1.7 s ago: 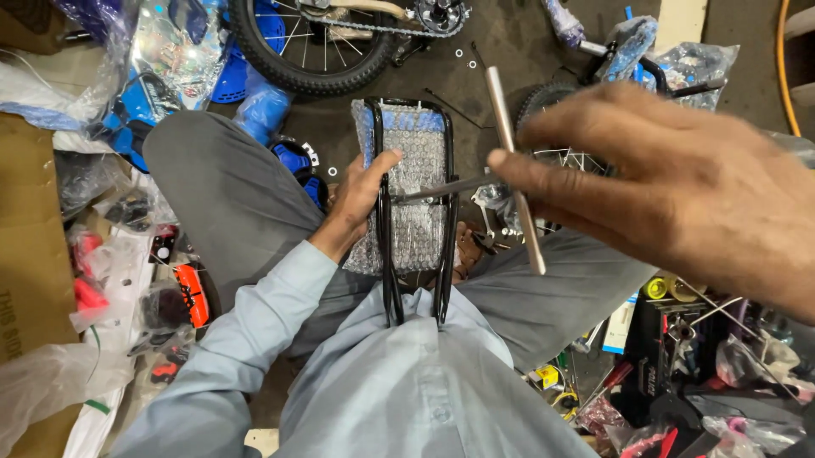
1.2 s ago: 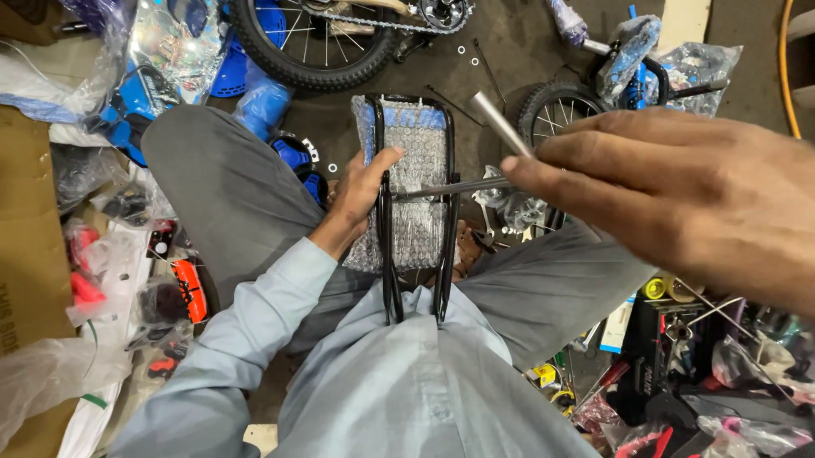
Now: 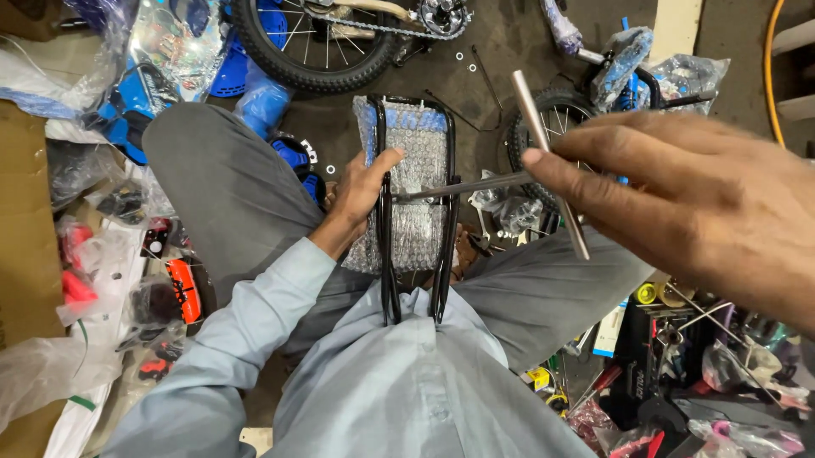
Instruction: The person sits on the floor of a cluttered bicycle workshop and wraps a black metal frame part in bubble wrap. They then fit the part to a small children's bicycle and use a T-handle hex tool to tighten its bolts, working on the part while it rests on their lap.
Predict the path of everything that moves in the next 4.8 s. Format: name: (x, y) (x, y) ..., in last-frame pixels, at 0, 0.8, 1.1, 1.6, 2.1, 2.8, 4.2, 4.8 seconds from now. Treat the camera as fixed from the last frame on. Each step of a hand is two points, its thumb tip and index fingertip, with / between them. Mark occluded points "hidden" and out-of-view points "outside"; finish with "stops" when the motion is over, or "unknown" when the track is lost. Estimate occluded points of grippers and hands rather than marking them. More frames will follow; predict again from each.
black bicycle rack in bubble wrap: (409, 198) (411, 200) (410, 200) (411, 199) (411, 197) (412, 196) (397, 180) (396, 178)
metal T-handle wrench: (503, 181) (504, 195) (521, 191) (527, 208) (527, 226) (508, 172) (498, 165) (499, 172)
left hand: (398, 155)/(392, 150) (401, 156)/(396, 150) (401, 156)/(395, 152) (401, 156)/(401, 150) (401, 153)/(399, 147) (402, 147)/(407, 142) (382, 125)/(385, 124) (383, 128)/(359, 124)
right hand: (607, 212)/(536, 158) (574, 215)/(545, 157) (588, 201)/(562, 160) (588, 185)/(580, 148) (588, 221)/(585, 160) (599, 210)/(555, 149) (557, 176)/(518, 130) (534, 185)/(512, 136)

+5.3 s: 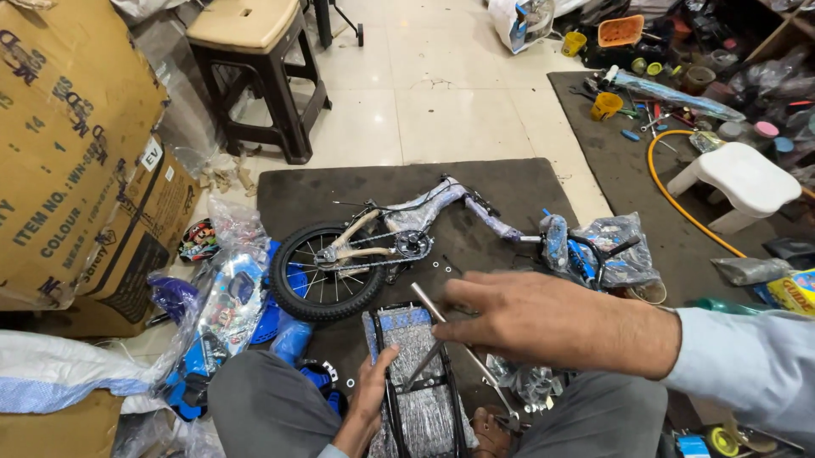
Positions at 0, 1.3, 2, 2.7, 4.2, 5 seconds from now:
metal T-handle wrench: (436, 347) (460, 376) (437, 360) (442, 357) (438, 372) (455, 360)
left hand: (396, 349)/(388, 348) (395, 349)/(404, 347) (396, 352)/(392, 350) (393, 350)/(403, 348) (390, 354)/(396, 354) (395, 355)/(404, 355)
right hand: (469, 350)/(438, 328) (458, 353)/(450, 330) (496, 368)/(444, 342) (475, 350)/(446, 325) (435, 380)/(418, 368) (440, 378)/(430, 359)

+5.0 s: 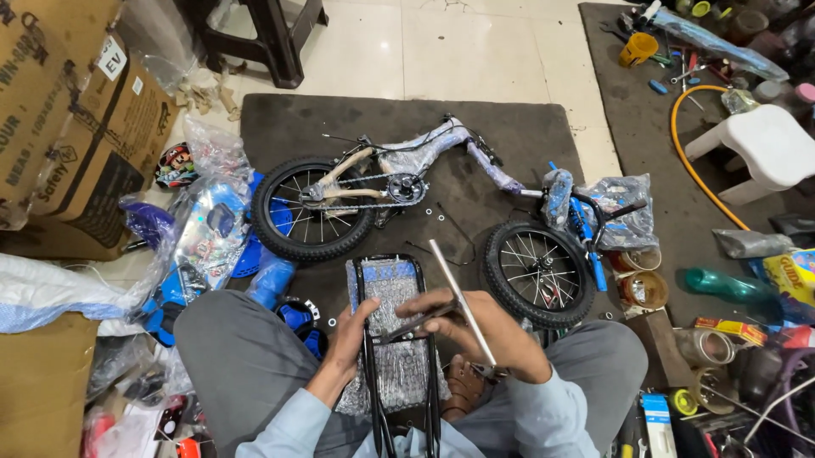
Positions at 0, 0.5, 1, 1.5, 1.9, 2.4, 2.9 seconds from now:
metal T-handle wrench: (439, 312) (438, 321) (440, 317) (458, 305) (454, 305) (607, 188) (452, 302)
left hand: (375, 300)/(383, 300) (374, 299)/(382, 300) (377, 300)/(385, 299) (381, 301)/(388, 296) (378, 299)/(385, 294) (380, 299)/(384, 295) (359, 300)/(367, 294)
right hand: (423, 329)/(414, 309) (425, 334)/(411, 313) (421, 334)/(420, 313) (433, 320)/(435, 303) (426, 324)/(431, 305) (561, 226)/(563, 220) (446, 292)/(454, 288)

